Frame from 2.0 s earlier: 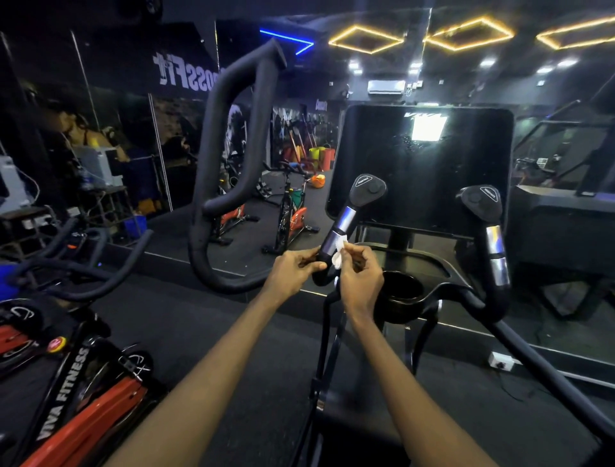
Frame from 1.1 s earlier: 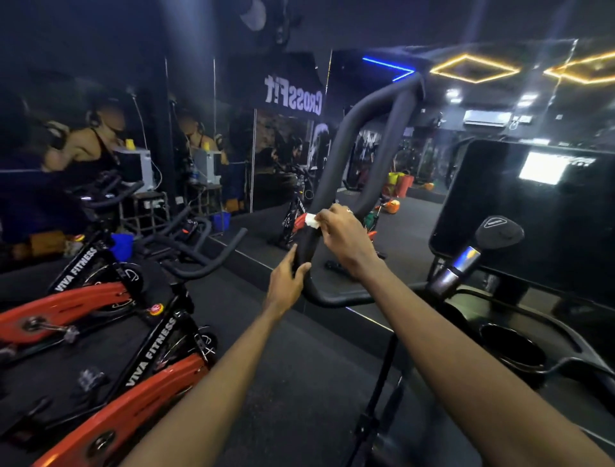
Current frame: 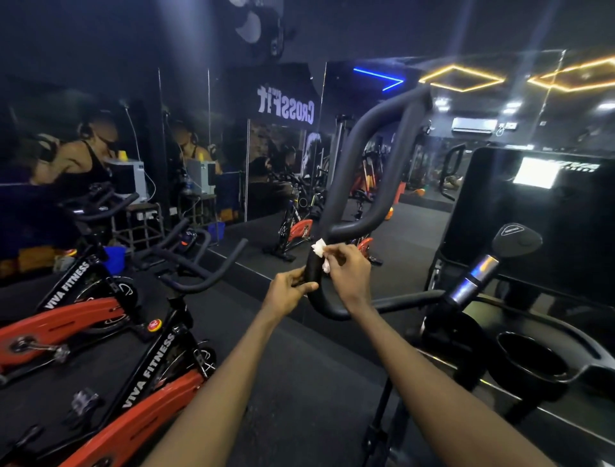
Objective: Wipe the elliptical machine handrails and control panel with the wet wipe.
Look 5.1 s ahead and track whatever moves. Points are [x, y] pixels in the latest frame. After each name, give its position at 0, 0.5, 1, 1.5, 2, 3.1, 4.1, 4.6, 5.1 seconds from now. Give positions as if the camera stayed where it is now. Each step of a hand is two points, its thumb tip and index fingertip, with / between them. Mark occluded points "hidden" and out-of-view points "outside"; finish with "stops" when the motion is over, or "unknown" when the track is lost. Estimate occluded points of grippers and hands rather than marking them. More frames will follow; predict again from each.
white wet wipe: [320, 250] [317, 235] [323, 213] [329, 194] [327, 196] [347, 165] [331, 173] [337, 169] [338, 194]
left hand: [314, 290]/[308, 271] [316, 282]/[308, 244] [329, 258]/[313, 231] [329, 260]/[314, 228] [329, 260]/[316, 223] [337, 227]/[323, 202] stops
right hand: [330, 253]/[326, 249] [329, 240]/[327, 243] [332, 224]/[327, 216] [340, 200]/[332, 193] [336, 206]/[330, 200] [358, 171]/[354, 165] [338, 179]/[334, 176] [352, 165]/[344, 162] [351, 196]/[343, 194]

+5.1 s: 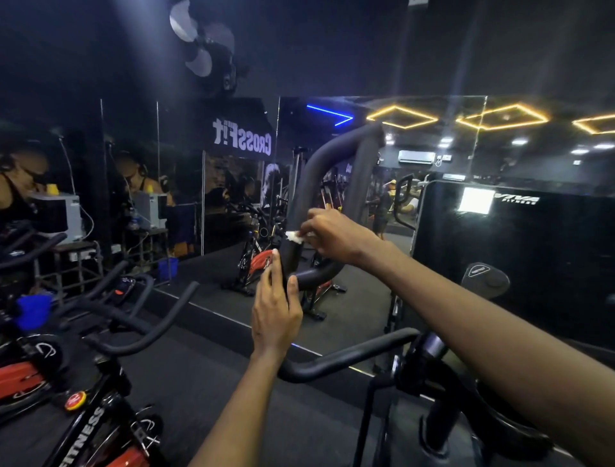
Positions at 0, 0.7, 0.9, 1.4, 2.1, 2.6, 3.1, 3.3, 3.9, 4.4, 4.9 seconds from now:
white wet wipe: [294, 237] [352, 222] [345, 229] [351, 190] [304, 187] [309, 170] [322, 157] [314, 156] [297, 177] [326, 142] [359, 129]
left hand: [294, 278]/[276, 251] [295, 246]/[282, 229] [296, 235]/[287, 222] [296, 235]/[287, 221] [294, 252]/[281, 227] [294, 252]/[282, 224] [302, 224]/[291, 208] [306, 219]/[294, 209] [311, 222]/[290, 218] [308, 227]/[299, 190] [309, 223]/[300, 192]
right hand: [309, 239]/[300, 236] [357, 233]/[351, 229] [347, 246]/[341, 243] [353, 205]/[351, 202] [310, 199]/[305, 198] [312, 184]/[309, 182] [329, 162]/[324, 152] [318, 171]/[314, 168] [312, 177]/[307, 177] [342, 159]/[333, 157] [371, 143]/[362, 144]

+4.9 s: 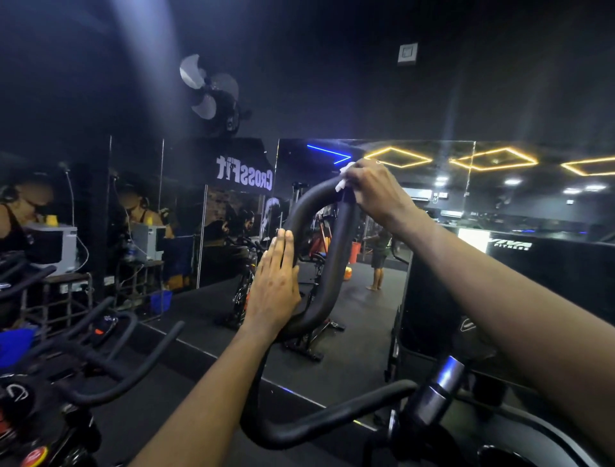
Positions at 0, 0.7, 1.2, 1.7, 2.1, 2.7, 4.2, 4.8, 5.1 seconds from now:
white wet wipe: [344, 176] [345, 202] [348, 214] [347, 236] [349, 222] [410, 205] [454, 228] stops
left hand: [293, 269]/[284, 236] [336, 281]/[330, 253] [343, 289]/[326, 252] [334, 288]/[320, 259] [335, 290]/[320, 257] [343, 304]/[340, 273] [443, 288]/[420, 262] stops
right hand: [355, 190]/[347, 190] [352, 218]/[342, 213] [352, 226]/[342, 216] [352, 245]/[345, 234] [357, 229]/[351, 220] [418, 207]/[407, 204] [466, 242]/[451, 235] [448, 242]/[443, 226] [452, 248]/[446, 229]

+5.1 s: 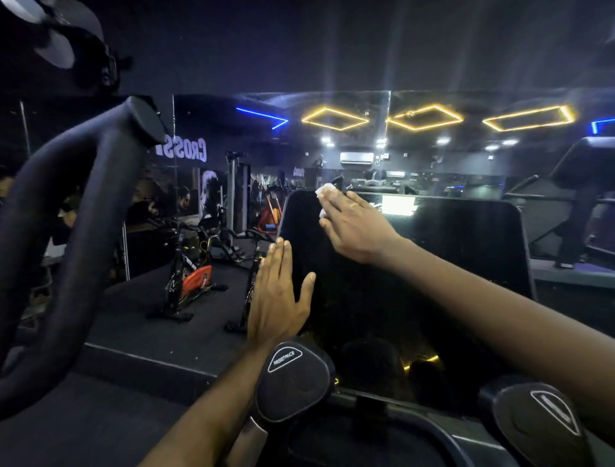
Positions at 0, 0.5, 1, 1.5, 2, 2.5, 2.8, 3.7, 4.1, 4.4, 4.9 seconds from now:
white wet wipe: [325, 194] [363, 201] [400, 204] [415, 210] [443, 211] [477, 201] [508, 220] [328, 216] [295, 213] [295, 221] [318, 222]
left hand: [310, 274]/[286, 243] [320, 268]/[290, 239] [321, 246]/[286, 222] [326, 252]/[295, 224] [328, 254]/[296, 225] [328, 255]/[296, 224] [325, 256]/[295, 227] [311, 273]/[274, 240] [309, 275]/[271, 244] [309, 280]/[270, 248] [303, 291]/[268, 256]
right hand: [324, 219]/[323, 194] [371, 222]/[367, 202] [400, 230]/[398, 208] [420, 233]/[425, 205] [432, 242]/[445, 209] [434, 234]/[472, 202] [453, 245]/[507, 218] [322, 253]/[323, 213] [291, 253]/[289, 212] [296, 257]/[291, 216] [319, 265]/[313, 222]

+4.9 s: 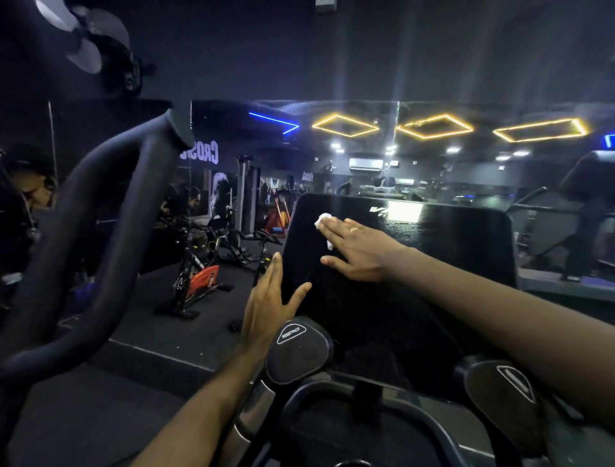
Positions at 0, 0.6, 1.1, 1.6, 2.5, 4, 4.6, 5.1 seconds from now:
white wet wipe: [324, 222] [391, 257] [460, 252] [501, 271] [433, 248] [298, 249] [288, 278] [270, 310]
left hand: [309, 285]/[277, 252] [313, 286]/[295, 260] [329, 283]/[298, 253] [329, 282]/[299, 254] [327, 287]/[299, 258] [276, 300]/[274, 280] [256, 316]/[269, 297] [257, 299]/[271, 297]
right hand: [324, 262]/[320, 222] [397, 286]/[395, 254] [448, 280]/[456, 253] [470, 296]/[493, 271] [414, 282]/[430, 246] [302, 286]/[291, 244] [301, 307]/[283, 273] [299, 334]/[268, 310]

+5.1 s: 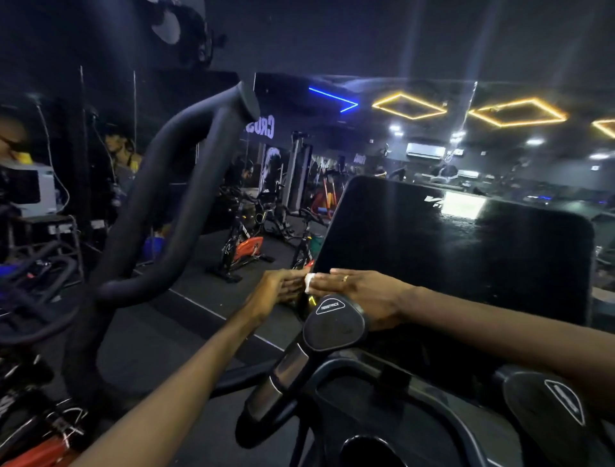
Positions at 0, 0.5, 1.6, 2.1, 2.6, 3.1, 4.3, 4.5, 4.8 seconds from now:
white wet wipe: [309, 283] [343, 289] [502, 286] [546, 315] [539, 319] [544, 332] outside outside outside
left hand: [298, 271]/[311, 271] [328, 286]/[319, 269] [368, 320]/[363, 266] [377, 320]/[365, 268] [418, 235]/[411, 217] [447, 304]/[428, 259] [410, 359]/[406, 315] [401, 367]/[401, 322] [386, 412]/[391, 357]
right hand: [334, 309]/[307, 283] [368, 313]/[349, 300] [502, 315]/[496, 292] [527, 351]/[534, 318] [529, 356]/[535, 322] [550, 376]/[543, 330] outside outside outside

